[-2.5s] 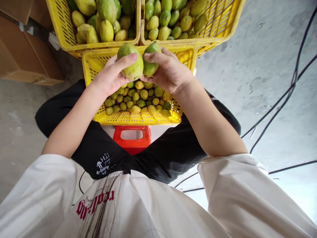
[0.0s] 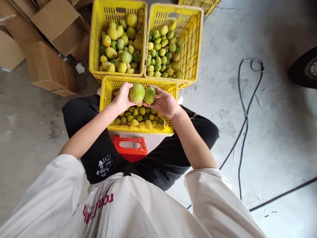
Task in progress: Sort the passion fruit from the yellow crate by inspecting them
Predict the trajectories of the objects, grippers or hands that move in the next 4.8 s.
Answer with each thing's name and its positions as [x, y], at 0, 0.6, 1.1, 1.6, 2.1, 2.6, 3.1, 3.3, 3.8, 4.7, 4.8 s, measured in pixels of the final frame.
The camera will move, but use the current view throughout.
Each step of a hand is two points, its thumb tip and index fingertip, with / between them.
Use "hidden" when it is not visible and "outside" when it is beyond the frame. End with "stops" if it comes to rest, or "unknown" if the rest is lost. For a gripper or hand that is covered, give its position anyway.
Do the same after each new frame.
large yellow-green fruit: [137, 93] [131, 105] [134, 110] [130, 110] [129, 106] [133, 108] [132, 104] [137, 108] [137, 108] [138, 114] [136, 112]
oblong green fruit: [150, 95] [153, 105] [155, 109] [152, 113] [157, 115] [153, 114] [155, 111] [152, 111] [152, 107] [148, 114] [147, 113]
left hand: [136, 84]/[138, 86] [139, 103]/[136, 97] [128, 104]/[133, 102] [127, 98]/[134, 101] [125, 98]/[133, 96] [127, 98]/[136, 98] [126, 95]/[135, 95] [132, 97]/[141, 99] [131, 99]/[136, 98] [141, 107]/[139, 107] [133, 103]/[137, 105]
right hand: [152, 96]/[148, 86] [149, 102]/[149, 98] [158, 103]/[151, 102] [155, 104]/[149, 102] [158, 107]/[153, 101] [162, 97]/[149, 99] [159, 100]/[152, 93] [155, 101]/[148, 96] [152, 105]/[151, 94] [146, 104]/[143, 105] [146, 108]/[145, 105]

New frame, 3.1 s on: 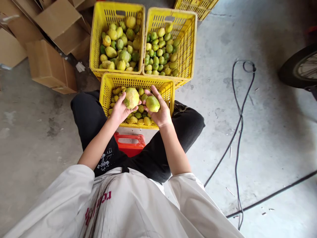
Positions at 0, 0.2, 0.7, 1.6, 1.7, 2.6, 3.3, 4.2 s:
large yellow-green fruit: [131, 98] [136, 101] [135, 101] [137, 108] [135, 107] [136, 105] [135, 103] [133, 97]
oblong green fruit: [153, 104] [150, 105] [150, 99] [147, 108] [146, 107] [146, 106] [145, 107] [148, 98]
left hand: [125, 88]/[134, 89] [131, 91]/[139, 93] [130, 93]/[135, 91] [140, 101]/[137, 102] [132, 98]/[135, 99] [132, 99]/[138, 98] [140, 104]/[137, 99] [128, 94]/[133, 91]
right hand: [156, 92]/[150, 87] [153, 94]/[146, 90] [150, 97]/[149, 88] [144, 98]/[142, 100] [144, 101]/[143, 99] [139, 102]/[143, 101] [135, 111]/[140, 108] [140, 102]/[146, 91]

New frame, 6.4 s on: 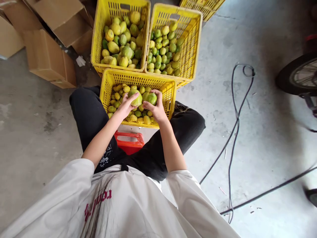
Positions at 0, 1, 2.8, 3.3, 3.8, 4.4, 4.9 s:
large yellow-green fruit: [135, 98] [137, 111] hidden hidden hidden hidden hidden
oblong green fruit: [150, 99] [181, 53] hidden hidden hidden hidden hidden
left hand: [137, 93]/[134, 93] [140, 118]/[138, 109] unknown
right hand: [141, 102]/[147, 91] [160, 90]/[170, 67] [135, 129]/[137, 124] unknown

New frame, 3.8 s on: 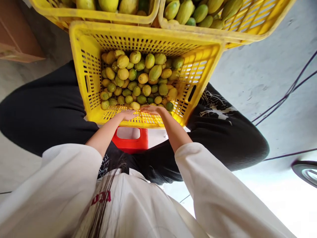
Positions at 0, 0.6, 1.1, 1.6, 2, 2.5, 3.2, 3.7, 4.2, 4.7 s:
left hand: [137, 115]/[135, 111] [134, 110]/[131, 105] [138, 103]/[136, 96] [138, 102]/[135, 96] [134, 99]/[133, 91] [135, 99]/[133, 93] [136, 100]/[132, 93] [132, 102]/[131, 93] [134, 100]/[132, 96] [129, 87]/[124, 85]
right hand: [137, 109]/[136, 111] [142, 103]/[140, 105] [148, 95]/[143, 96] unknown

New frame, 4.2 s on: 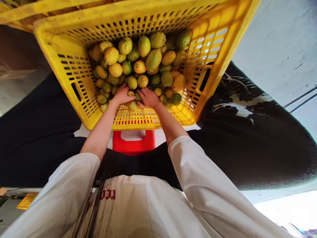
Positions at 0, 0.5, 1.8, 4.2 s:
left hand: [134, 96]/[132, 92] [125, 84]/[120, 82] [122, 70]/[118, 75] [136, 102]/[135, 89]
right hand: [136, 102]/[136, 90] [136, 101]/[135, 91] [121, 96]/[123, 94] [137, 92]/[139, 92]

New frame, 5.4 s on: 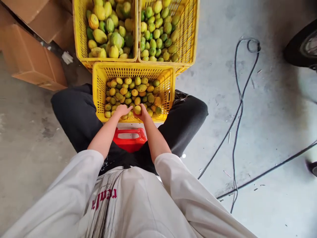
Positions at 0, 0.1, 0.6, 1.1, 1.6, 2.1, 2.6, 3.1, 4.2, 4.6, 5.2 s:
plump yellow fruit: hidden [139, 109] [143, 108] [143, 113] [149, 112] [147, 112] [148, 109] [143, 110] stops
left hand: [133, 107]/[126, 111] [133, 109]/[126, 111] [126, 115]/[121, 106] [109, 105]/[122, 101] [123, 104]/[125, 103] [126, 107]/[124, 106] [116, 103]/[123, 99] [122, 106]/[127, 103] [128, 108]/[127, 106] [120, 106]/[128, 102] [125, 106]/[126, 104]

